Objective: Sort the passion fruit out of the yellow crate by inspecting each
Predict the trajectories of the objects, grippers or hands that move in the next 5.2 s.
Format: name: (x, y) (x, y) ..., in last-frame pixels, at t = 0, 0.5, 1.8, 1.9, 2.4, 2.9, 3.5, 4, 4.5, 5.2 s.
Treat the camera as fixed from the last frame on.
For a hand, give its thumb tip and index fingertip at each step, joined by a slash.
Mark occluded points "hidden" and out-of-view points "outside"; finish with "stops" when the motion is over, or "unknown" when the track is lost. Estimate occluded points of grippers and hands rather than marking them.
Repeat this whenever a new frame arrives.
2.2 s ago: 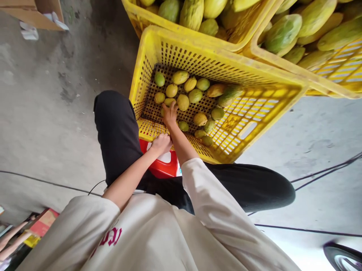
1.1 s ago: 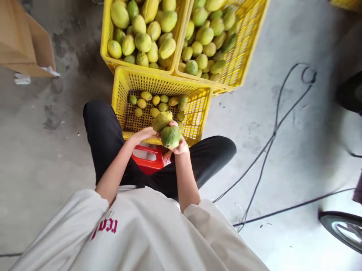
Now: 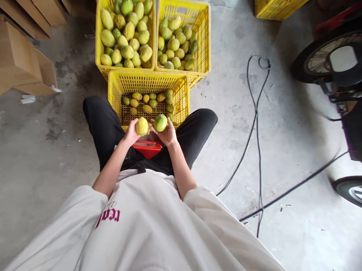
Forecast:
right hand: (166, 114)/(158, 117) (163, 114)/(158, 118) (161, 117)/(161, 116) (163, 116)/(161, 117) (164, 118)/(163, 117) (170, 117)/(166, 115) (167, 113)/(163, 117) (165, 116)/(164, 115) (170, 113)/(163, 116) (166, 114)/(160, 116)

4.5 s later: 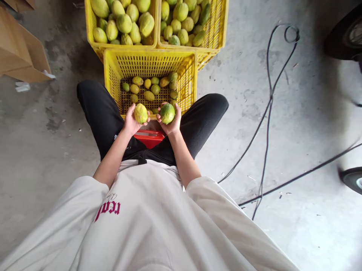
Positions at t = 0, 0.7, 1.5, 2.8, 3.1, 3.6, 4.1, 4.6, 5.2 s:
dark green passion fruit: (167, 114) (164, 111) (165, 113) (160, 115) (161, 116) (161, 114) (166, 111) stops
right hand: (173, 100)/(165, 103) (169, 101)/(162, 103) (169, 101)/(164, 104) (164, 103)/(159, 106) (161, 104)/(162, 106) (163, 104)/(163, 105) (168, 104)/(168, 104) (172, 102)/(167, 104) (171, 102)/(167, 105)

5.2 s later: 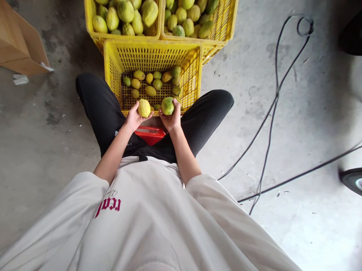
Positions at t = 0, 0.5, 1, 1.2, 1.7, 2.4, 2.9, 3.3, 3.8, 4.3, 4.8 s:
yellow passion fruit: (144, 108) (144, 108) (143, 110) (142, 109) (141, 110) (139, 103) (137, 107) (139, 105) (141, 106) stops
dark green passion fruit: (168, 106) (163, 105) (167, 107) (166, 106) (164, 105) (164, 106) (164, 107) (163, 104) (164, 106) (164, 107) (161, 105)
left hand: (137, 98)/(146, 100) (138, 96)/(146, 99) (142, 99)/(143, 102) (137, 100)/(145, 100) (140, 98)/(145, 103) (131, 96)/(140, 93) (135, 95)/(141, 96) (134, 95)/(141, 95) (133, 98)/(142, 94) (131, 97)/(141, 95) (135, 97)/(141, 91)
right hand: (173, 98)/(169, 101) (169, 99)/(168, 98) (170, 99)/(167, 99) (168, 97)/(166, 98) (170, 101)/(166, 99) (174, 99)/(166, 97) (170, 99)/(165, 98) (170, 100)/(167, 97) (171, 100)/(166, 99) (166, 100)/(165, 99) (166, 99)/(160, 98)

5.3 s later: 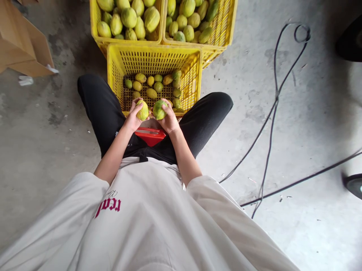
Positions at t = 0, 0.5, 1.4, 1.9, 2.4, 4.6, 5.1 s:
yellow passion fruit: (143, 111) (145, 112) (146, 114) (147, 115) (147, 116) hidden hidden
left hand: (142, 102)/(143, 98) (144, 105)/(148, 102) (145, 106)/(147, 104) (151, 107)/(150, 107) (147, 107)/(147, 109) unknown
right hand: (162, 104)/(162, 100) (159, 105)/(160, 101) (160, 106)/(160, 102) (155, 110)/(161, 105) (156, 109)/(162, 107) (226, 117)/(222, 115) unknown

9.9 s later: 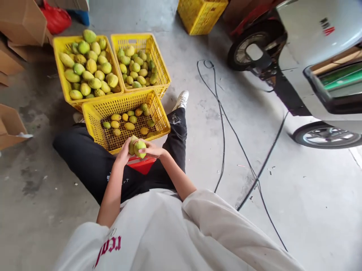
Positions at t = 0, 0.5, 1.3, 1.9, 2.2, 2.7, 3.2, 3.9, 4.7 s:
small light green passion fruit: (141, 149) (149, 142) (141, 140) (143, 141) (143, 139) (146, 140) (147, 140) (144, 141) (144, 139)
bumpy yellow-green passion fruit: (134, 145) (123, 148) (128, 144) (126, 146) (127, 145) (129, 146) (130, 144) (126, 145) (125, 143)
right hand: (138, 152)/(137, 144) (144, 137)/(146, 135) (144, 136)/(140, 135) (143, 135)/(138, 137) (146, 136)/(141, 133) (146, 134)/(141, 134) (147, 134)/(143, 134) (147, 136)/(139, 135) (147, 134)/(142, 133)

